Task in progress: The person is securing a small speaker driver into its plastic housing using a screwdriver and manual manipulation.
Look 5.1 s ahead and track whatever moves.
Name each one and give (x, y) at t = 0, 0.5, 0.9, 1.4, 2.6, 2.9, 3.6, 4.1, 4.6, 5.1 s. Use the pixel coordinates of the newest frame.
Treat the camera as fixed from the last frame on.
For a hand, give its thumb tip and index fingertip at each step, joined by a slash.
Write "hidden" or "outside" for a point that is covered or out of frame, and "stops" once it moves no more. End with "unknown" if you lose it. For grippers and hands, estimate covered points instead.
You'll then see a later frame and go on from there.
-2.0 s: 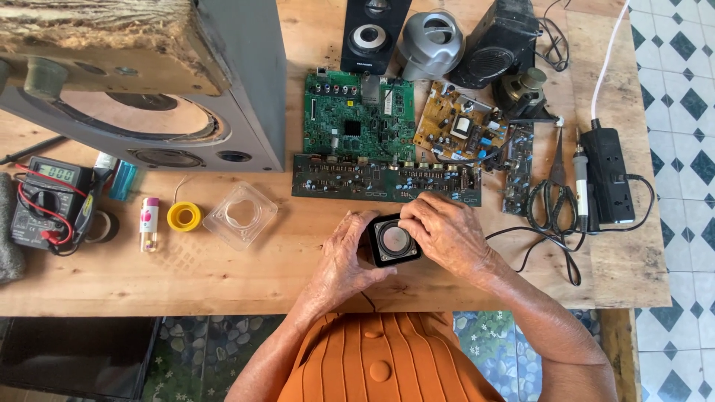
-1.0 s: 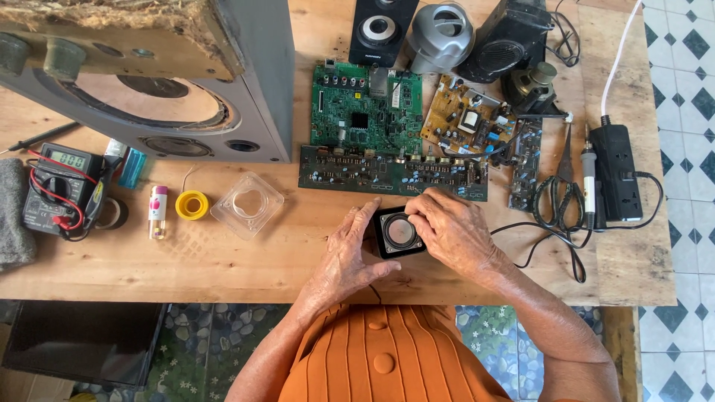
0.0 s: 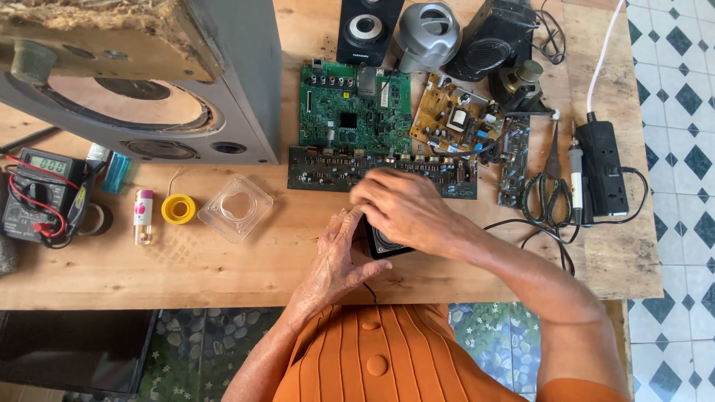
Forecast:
small black cube speaker: (388, 237) (391, 234) (391, 220) (386, 216) (382, 151) (377, 150) (375, 151) (382, 146) stops
small metal screw: hidden (277, 199) (315, 209) (315, 209) hidden hidden hidden hidden hidden hidden
left hand: (392, 266)/(365, 207) (393, 266)/(360, 209) (389, 252)/(370, 194) (384, 250)/(372, 189) (389, 181)/(377, 122) (388, 176)/(375, 119) (386, 180)/(373, 122) (381, 180)/(375, 118) (386, 171)/(368, 112) (390, 173)/(368, 116)
right hand: (365, 204)/(362, 205) (306, 215)/(298, 205) (382, 197)/(392, 197) (372, 200)/(385, 197) (374, 132)/(380, 130) (371, 131)/(384, 127) (388, 122)/(387, 112) (385, 169)/(381, 170) (332, 220)/(330, 217) (411, 167)/(414, 162)

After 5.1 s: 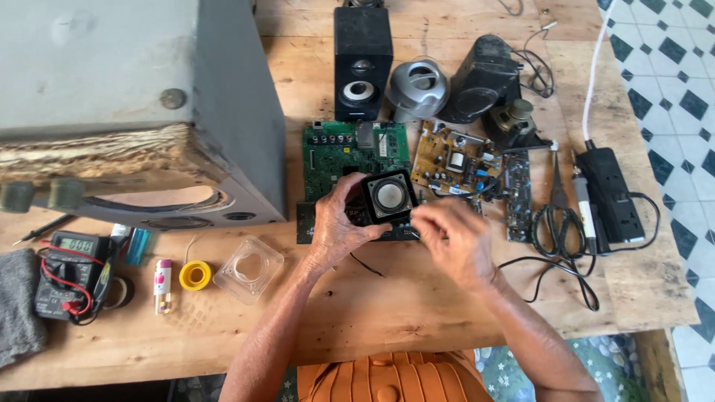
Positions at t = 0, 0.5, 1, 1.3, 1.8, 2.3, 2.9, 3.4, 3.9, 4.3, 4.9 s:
left hand: (393, 225)/(366, 174) (391, 229)/(366, 177) (393, 227)/(381, 181) stops
right hand: (413, 218)/(415, 213) (408, 203)/(419, 210) (407, 209)/(413, 212) (410, 216)/(404, 218) (348, 273)/(350, 274) (402, 222)/(404, 216) (381, 214)/(384, 212) (378, 219)/(378, 215) (381, 217)/(379, 217) (369, 279)/(366, 285) (369, 268)/(362, 265)

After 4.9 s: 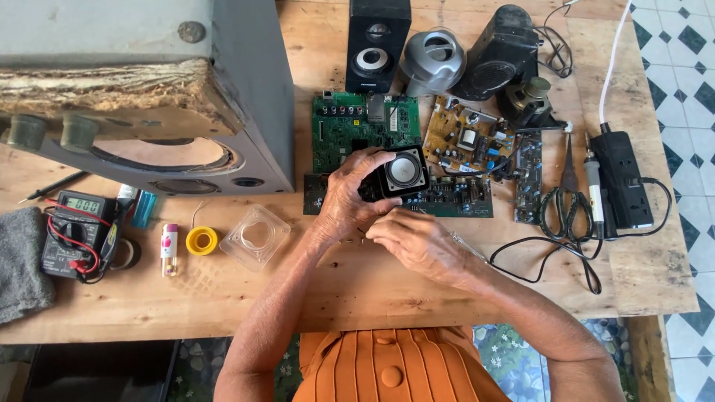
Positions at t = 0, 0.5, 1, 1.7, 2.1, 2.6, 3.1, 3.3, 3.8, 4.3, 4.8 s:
small black cube speaker: (400, 173) (399, 175) (400, 174) (387, 178) (379, 173) (388, 175) (393, 175) (392, 175) (393, 175) stops
clear plastic square cover: (255, 237) (248, 241) (237, 262) (407, 162) (401, 161) (403, 162) (408, 163) (412, 155) (409, 163) (407, 165) (419, 152)
left hand: (400, 200)/(394, 151) (398, 203)/(394, 156) (237, 243)/(229, 224) (394, 204)/(368, 129) (400, 202)/(375, 131) (400, 202)/(375, 131) (404, 202)/(375, 131) (403, 199)/(376, 135) (403, 199)/(375, 137) (403, 197)/(375, 138) (401, 191)/(372, 130)
right hand: (376, 238)/(369, 235) (264, 262)/(255, 220) (248, 279)/(239, 227) (389, 195)/(427, 132) (373, 192)/(415, 136) (398, 200)/(407, 138) (405, 196)/(406, 143) (412, 182)/(408, 129) (408, 196)/(407, 142) (405, 198)/(406, 148) (425, 182)/(416, 129)

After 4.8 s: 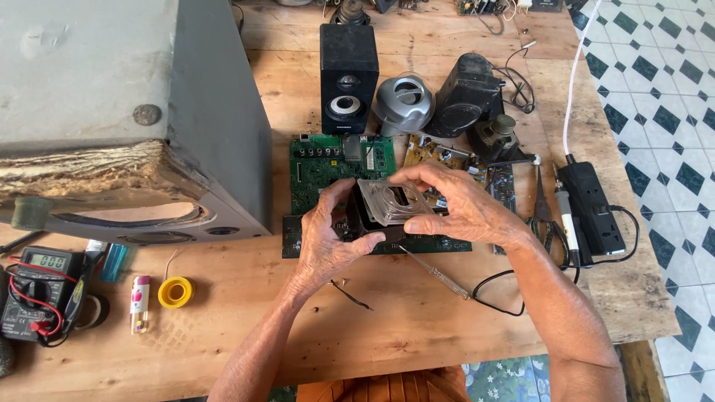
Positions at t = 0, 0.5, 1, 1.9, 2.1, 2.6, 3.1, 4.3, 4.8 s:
small black cube speaker: (375, 220) (380, 224) (384, 229) (386, 226) (385, 229) (380, 225) (372, 223) (378, 236) (376, 233)
clear plastic square cover: (393, 202) (397, 200) (402, 206) (401, 214) (400, 219) (390, 219) (378, 219) (376, 216) (372, 210)
left hand: (380, 236)/(348, 178) (389, 243)/(357, 180) (397, 253)/(363, 185) (398, 253)/(365, 191) (398, 254)/(364, 196) (388, 240)/(359, 191) (378, 241)/(353, 190) (375, 244)/(352, 195) (369, 236)/(351, 189)
right hand: (401, 231)/(389, 178) (412, 221)/(396, 176) (417, 229)/(400, 181) (408, 251)/(397, 189) (406, 256)/(394, 194) (390, 251)/(383, 191) (384, 247)/(373, 189) (391, 285)/(377, 199) (389, 264)/(379, 202)

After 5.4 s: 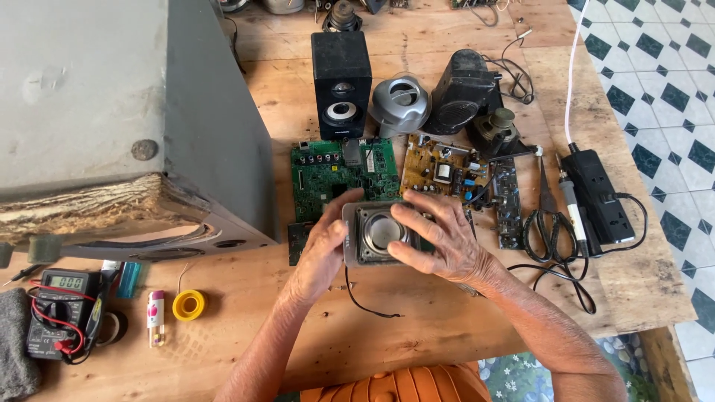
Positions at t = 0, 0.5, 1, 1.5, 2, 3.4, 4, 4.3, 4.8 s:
small black cube speaker: (381, 232) (387, 246) (387, 247) (388, 250) (386, 255) (324, 232) (341, 227) (374, 240) (387, 255)
clear plastic square cover: (381, 232) (387, 247) (388, 252) (390, 259) (386, 262) (326, 230) (343, 226) (377, 238) (388, 258)
left hand: (344, 229)/(362, 193) (368, 255)/(383, 211) (368, 260)/(377, 204) (369, 268)/(375, 206) (367, 269)/(375, 204) (300, 234)/(303, 195) (317, 233)/(319, 195) (353, 244)/(350, 206) (382, 257)/(379, 216)
right hand: (389, 249)/(386, 252) (406, 263)/(397, 271) (401, 298)/(398, 271) (394, 287)/(401, 237) (388, 289)/(396, 238) (316, 291)/(318, 284) (387, 251)/(382, 251) (429, 226)/(426, 228) (389, 235)/(377, 234)

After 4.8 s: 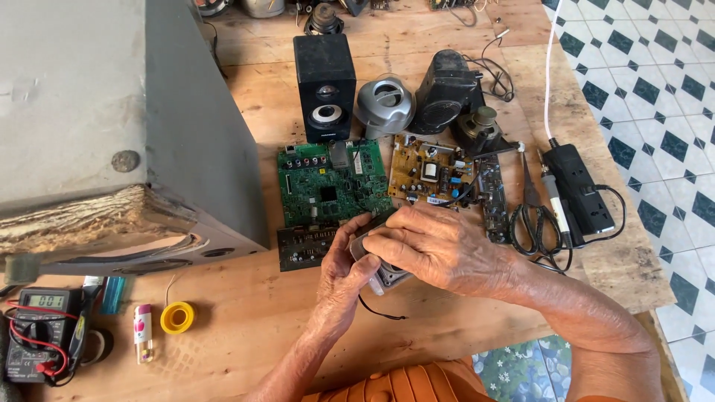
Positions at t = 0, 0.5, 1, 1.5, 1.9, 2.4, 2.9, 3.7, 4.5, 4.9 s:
small black cube speaker: (380, 257) (383, 259) (386, 258) (386, 258) (391, 258) (381, 251) (380, 249) (383, 249) (384, 244) (383, 241)
clear plastic square cover: (381, 259) (384, 260) (389, 259) (388, 258) (393, 258) (384, 251) (381, 249) (386, 248) (387, 243) (387, 241)
left hand: (375, 259)/(370, 217) (377, 260)/(375, 219) (389, 268)/(380, 219) (397, 262)/(372, 211) (398, 266)/(376, 214) (393, 265)/(373, 213) (389, 263)/(370, 211) (377, 263)/(369, 210) (379, 257)/(369, 208) (388, 249)/(369, 208)
right hand: (382, 237)/(369, 237) (382, 253)/(376, 240) (386, 254)/(377, 242) (384, 240)/(378, 238) (387, 238)/(383, 238) (376, 246)/(382, 237) (376, 238)/(384, 238) (383, 222)/(392, 234) (386, 224)/(386, 226) (377, 221)/(390, 220)

